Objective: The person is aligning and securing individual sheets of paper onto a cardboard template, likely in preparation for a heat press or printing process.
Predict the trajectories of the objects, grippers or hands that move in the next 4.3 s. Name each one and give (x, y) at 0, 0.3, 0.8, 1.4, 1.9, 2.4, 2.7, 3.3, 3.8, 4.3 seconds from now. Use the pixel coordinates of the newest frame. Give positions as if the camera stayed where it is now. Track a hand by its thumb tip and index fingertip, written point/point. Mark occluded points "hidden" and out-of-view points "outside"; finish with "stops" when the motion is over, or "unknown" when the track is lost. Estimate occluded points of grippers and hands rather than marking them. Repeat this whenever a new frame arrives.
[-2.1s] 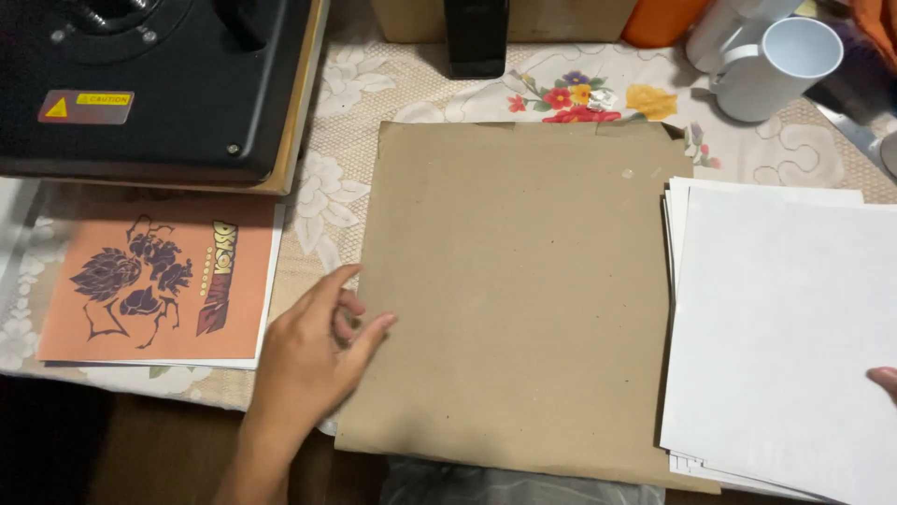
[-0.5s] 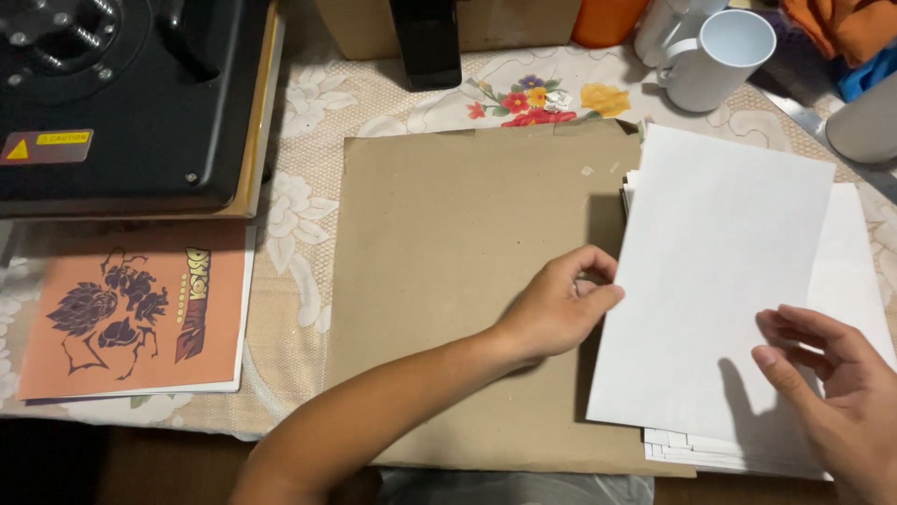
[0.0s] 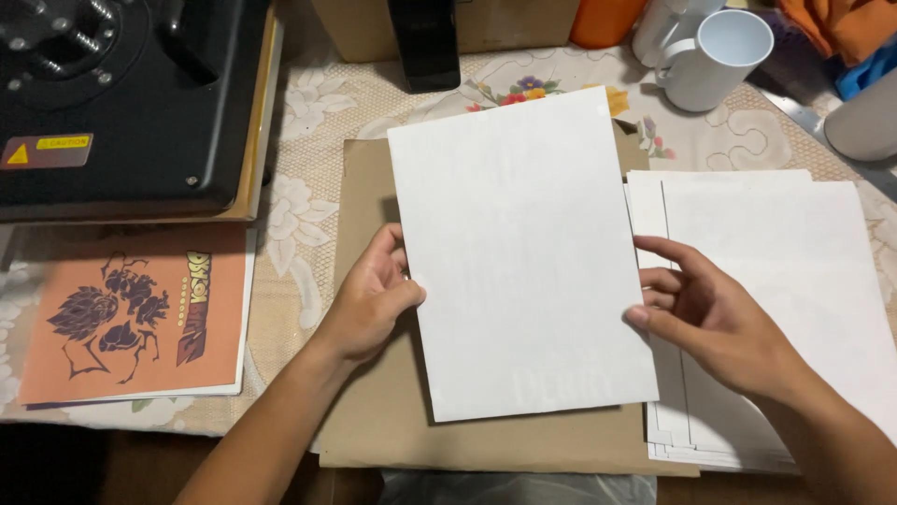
white paper sheet with tape tabs: (521, 252) (488, 256) (494, 276) (502, 297) (501, 288) stops
left hand: (423, 291)/(429, 245) (403, 213)/(392, 191) (417, 219)/(411, 189) (423, 225)/(429, 185) (450, 185)/(454, 166) (477, 174)/(474, 176) (474, 175)/(474, 177) (474, 175)/(480, 172) (473, 180)/(486, 175) (475, 184)/(478, 182)
right hand: (638, 314)/(629, 247) (583, 290)/(582, 238) (572, 262)/(567, 216) (560, 211)/(581, 137) (510, 225)/(502, 199) (511, 224)/(502, 197) (514, 228)/(495, 204) (503, 233)/(489, 210) stops

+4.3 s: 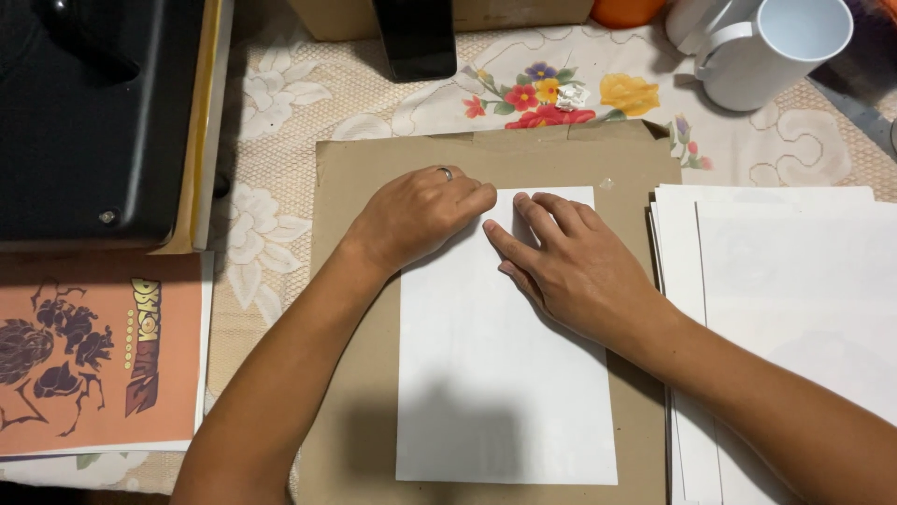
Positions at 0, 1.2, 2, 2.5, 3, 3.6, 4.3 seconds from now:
left hand: (472, 202)/(476, 201) (468, 186)/(478, 190) (472, 187)/(488, 191) (470, 189)/(492, 188) (468, 185)/(488, 179) (474, 189)/(492, 185) (475, 190)/(490, 169)

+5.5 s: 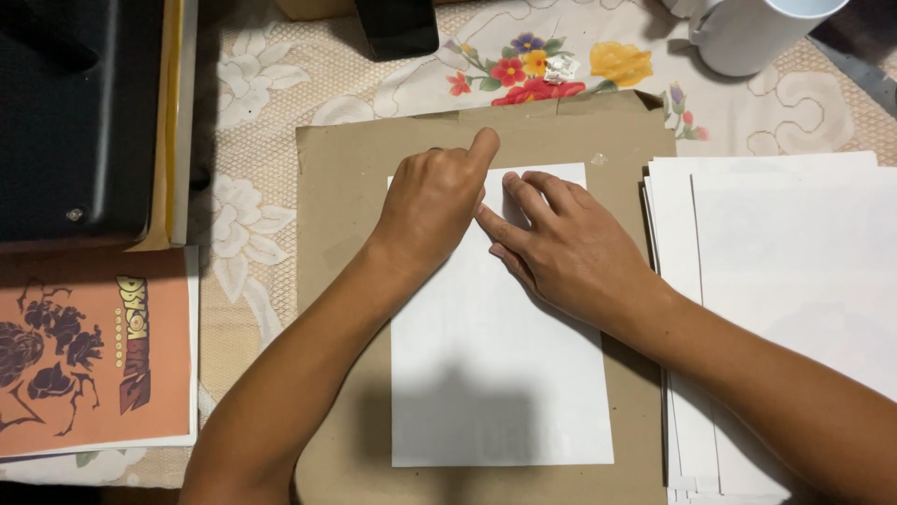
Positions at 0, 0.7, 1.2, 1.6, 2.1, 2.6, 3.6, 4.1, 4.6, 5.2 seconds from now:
white paper sheet with tape tabs: (496, 310) (496, 310) (496, 309) (496, 308) (496, 309) (497, 309) (496, 314) (477, 355) (476, 335) (445, 293)
left hand: (466, 179)/(480, 161) (458, 178)/(481, 166) (467, 171)/(481, 164) (465, 172)/(472, 168) (460, 165)/(473, 168) (461, 159)/(474, 165) (400, 303)/(361, 253) (414, 298)/(365, 252) (407, 266)/(411, 254) (492, 197)/(510, 184)
right hand: (495, 247)/(474, 214) (494, 248)/(474, 214) (493, 247)/(472, 213) (494, 247)/(471, 213) (493, 247)/(471, 214) (494, 248)/(472, 212) (527, 246)/(553, 122) (552, 231)/(560, 208) (584, 225)/(604, 225) (612, 237)/(610, 186)

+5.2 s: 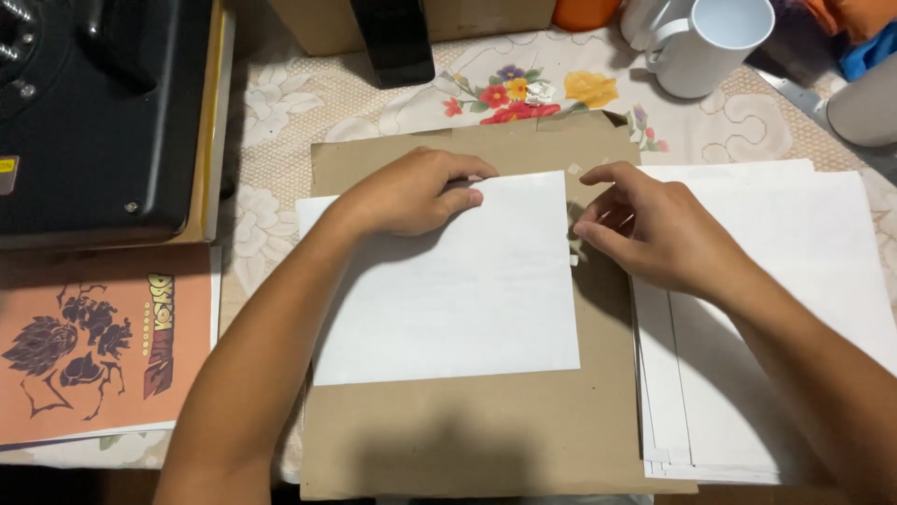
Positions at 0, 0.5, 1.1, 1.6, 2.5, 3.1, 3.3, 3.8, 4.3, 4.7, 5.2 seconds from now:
left hand: (479, 195)/(495, 186) (520, 237)/(518, 203) stops
right hand: (584, 229)/(582, 187) (553, 204)/(549, 190) (529, 195)/(539, 189) (531, 197)/(539, 189) (533, 198)/(539, 190) (533, 199)/(538, 189) (533, 198)/(538, 188) (541, 208)/(544, 199) (529, 204)/(542, 193) (532, 200)/(541, 187) (544, 202)/(542, 195)

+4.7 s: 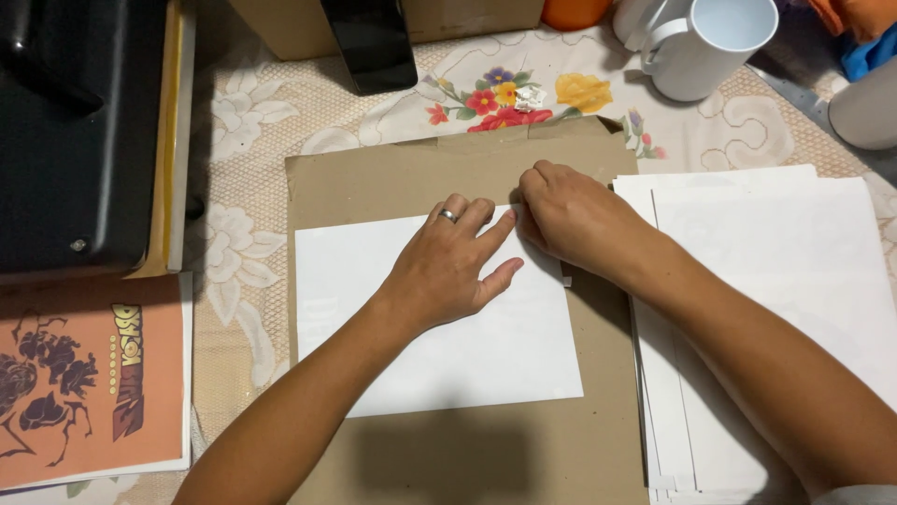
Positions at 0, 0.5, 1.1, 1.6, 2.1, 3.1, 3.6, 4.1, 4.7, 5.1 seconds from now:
right hand: (527, 215)/(535, 201) (539, 218)/(537, 211) (526, 219)/(540, 204) (543, 218)/(541, 204) (536, 216)/(540, 204) (537, 219)/(543, 205) (533, 207)/(543, 202) (535, 206)/(543, 200) (535, 199)/(545, 194) (534, 189)/(537, 185)

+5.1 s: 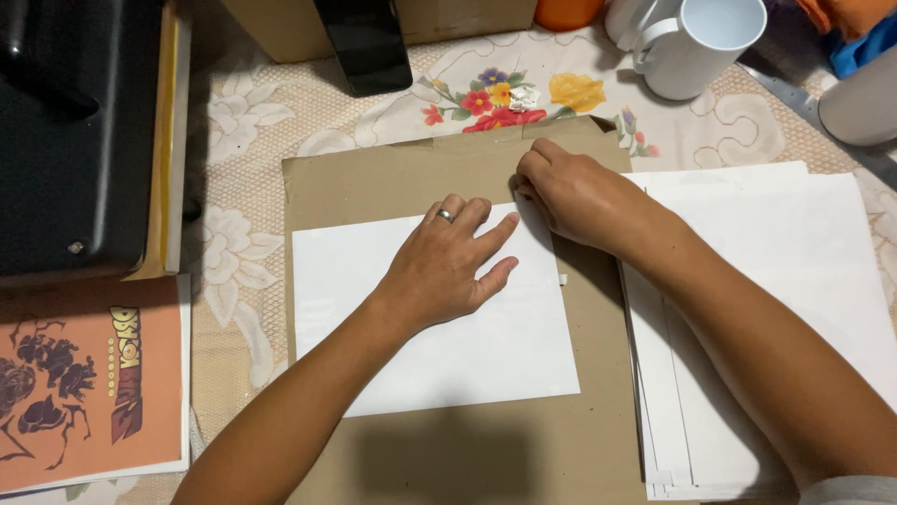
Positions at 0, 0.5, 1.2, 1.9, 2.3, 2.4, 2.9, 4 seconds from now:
white paper sheet with tape tabs: (429, 303) (431, 306) (437, 307) (450, 163) (521, 290) (533, 313) (531, 323) (524, 321)
left hand: (510, 258)/(515, 224) (510, 266)/(504, 213) (479, 297)/(457, 217) (341, 154)/(334, 82) (315, 275)/(319, 223) (325, 302)/(352, 252) (368, 272)/(359, 229) (382, 251)/(390, 256)
right hand: (530, 188)/(532, 184) (565, 169)/(556, 164) (677, 382)/(651, 328) (607, 297)/(607, 226) (628, 248)/(591, 209) (620, 248)/(580, 222) (558, 239)/(541, 217) (470, 312)/(431, 276)

